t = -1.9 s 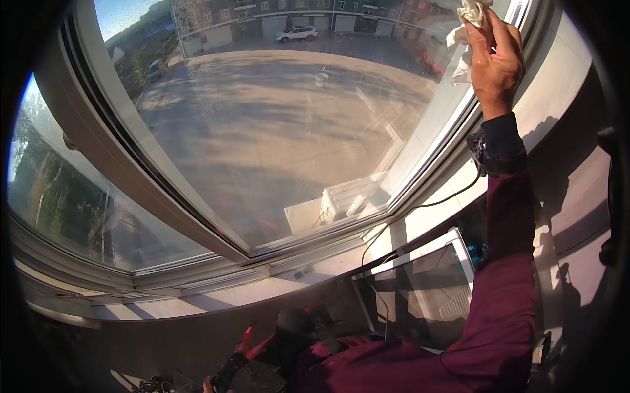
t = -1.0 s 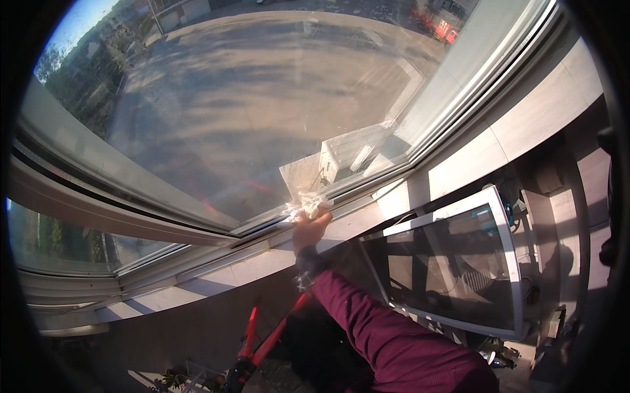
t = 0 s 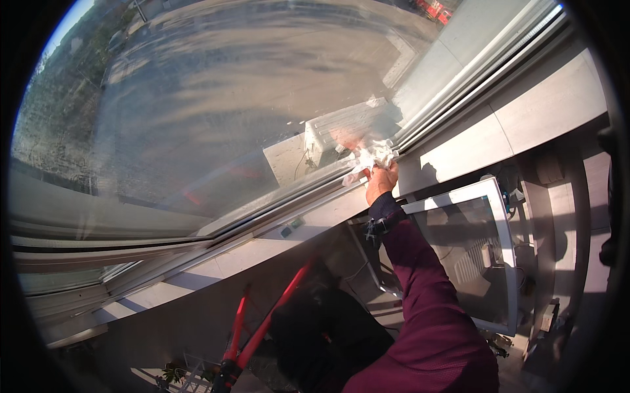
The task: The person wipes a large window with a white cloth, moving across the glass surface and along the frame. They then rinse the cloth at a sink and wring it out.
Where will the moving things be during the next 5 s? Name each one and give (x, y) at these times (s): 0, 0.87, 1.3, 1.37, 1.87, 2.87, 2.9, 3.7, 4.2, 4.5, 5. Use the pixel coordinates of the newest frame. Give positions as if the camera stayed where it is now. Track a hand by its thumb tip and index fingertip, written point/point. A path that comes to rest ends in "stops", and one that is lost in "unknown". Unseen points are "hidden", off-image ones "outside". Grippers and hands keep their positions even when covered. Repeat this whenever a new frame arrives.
white cloth: (374, 157) (209, 236) (351, 156) (369, 154) (414, 131) (399, 129) (412, 125) (182, 233) (368, 106) (471, 84) (170, 182)
right hand: (372, 161)/(383, 155) (203, 235)/(213, 229) (347, 164)/(359, 147) (363, 157)/(375, 143) (410, 139)/(421, 129) (391, 134)/(401, 127) (409, 127)/(417, 121) (181, 234)/(189, 220) (355, 118)/(375, 104) (467, 83)/(476, 82) (165, 212)/(171, 189)

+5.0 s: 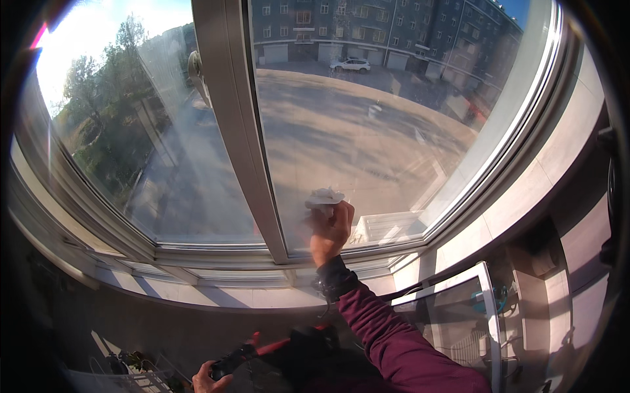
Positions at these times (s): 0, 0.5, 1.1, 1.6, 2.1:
white cloth: (324, 200) (418, 177) (431, 164) (355, 123) (510, 142)
right hand: (313, 212)/(323, 203) (412, 184)/(425, 176) (425, 169)/(435, 164) (365, 143)/(368, 126) (501, 149)/(508, 148)

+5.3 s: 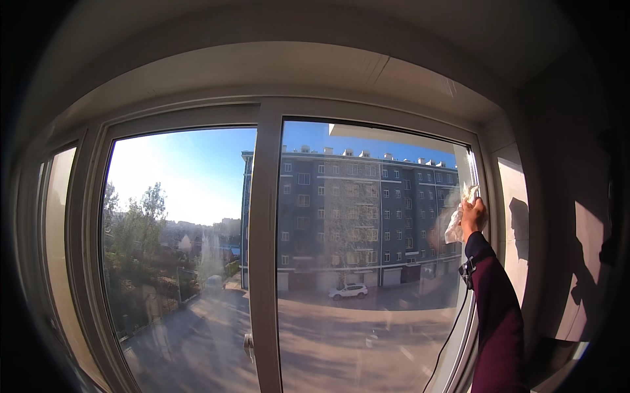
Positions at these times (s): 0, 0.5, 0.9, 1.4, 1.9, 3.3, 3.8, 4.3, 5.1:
white cloth: (463, 208) (345, 129) (285, 218) (450, 245) (349, 317) outside outside outside outside
right hand: (466, 202)/(471, 203) (342, 134)/(348, 132) (296, 237)/(292, 226) (451, 246)/(455, 241) (354, 327)/(355, 314) outside outside outside outside

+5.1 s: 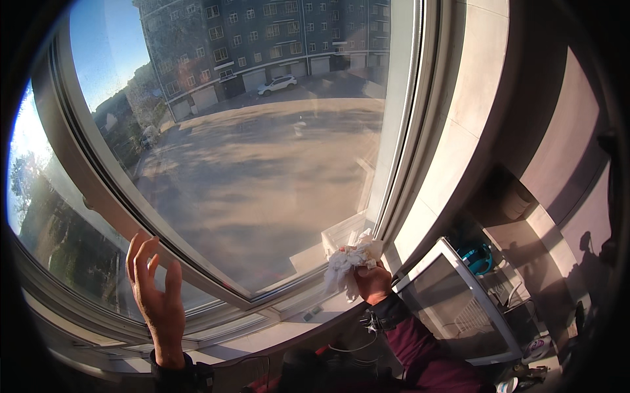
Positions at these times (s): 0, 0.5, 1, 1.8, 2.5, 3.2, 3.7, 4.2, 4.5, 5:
white cloth: (351, 261) (323, 314) (277, 368) (288, 351) (294, 343) (309, 349) (367, 364) (362, 380) (334, 388) outside
left hand: (172, 265)/(157, 244) (292, 332)/(298, 315) (273, 372)/(268, 357) outside outside unknown
right hand: (362, 272)/(352, 244) (353, 301)/(324, 301) (285, 380)/(266, 367) (280, 343)/(280, 342) (287, 334)/(285, 333) (303, 341)/(299, 341) (365, 357)/(357, 358) (358, 374)/(353, 377) (332, 381)/(327, 385) outside/(276, 392)

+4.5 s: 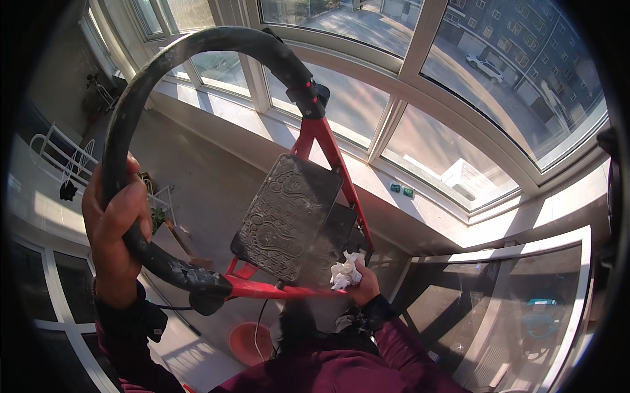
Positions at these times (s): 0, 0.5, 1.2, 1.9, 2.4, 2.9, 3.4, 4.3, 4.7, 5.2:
white cloth: (345, 271) (303, 205) (352, 246) (317, 211) (295, 176) (279, 89) (288, 20) hidden hidden hidden
red and black stepladder: (287, 218) (244, 181) (212, 137) (205, 142) (205, 142) (205, 142) (205, 142) hidden hidden hidden
left hand: (131, 189)/(135, 160) (119, 173)/(116, 139) (117, 74)/(121, 73) (118, 73)/(118, 78) (104, 89)/(107, 83) (105, 127)/(105, 125) (117, 120)/(115, 119) unknown
right hand: (357, 261)/(344, 259) (312, 190)/(307, 187) (365, 235)/(358, 232) (337, 195)/(329, 192) (307, 155)/(304, 159) (289, 81)/(289, 85) (293, 15)/(295, 18) unknown

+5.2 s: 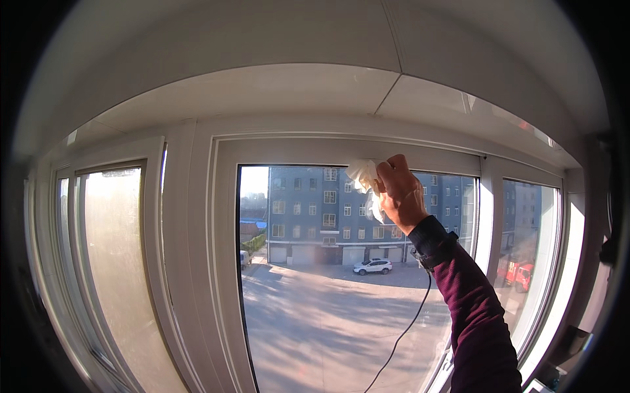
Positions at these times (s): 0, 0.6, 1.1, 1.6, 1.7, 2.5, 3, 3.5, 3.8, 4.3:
white cloth: (366, 180) (465, 200) (439, 350) (457, 258) (460, 220) (463, 205) (422, 360) (433, 178) (409, 317) (389, 232)
right hand: (383, 183)/(382, 176) (468, 201)/(472, 200) (440, 351)/(443, 350) (465, 260)/(469, 253) (469, 220)/(472, 212) (472, 211)/(471, 205) (416, 367)/(417, 362) (442, 183)/(443, 171) (398, 335)/(400, 328) (401, 243)/(402, 231)

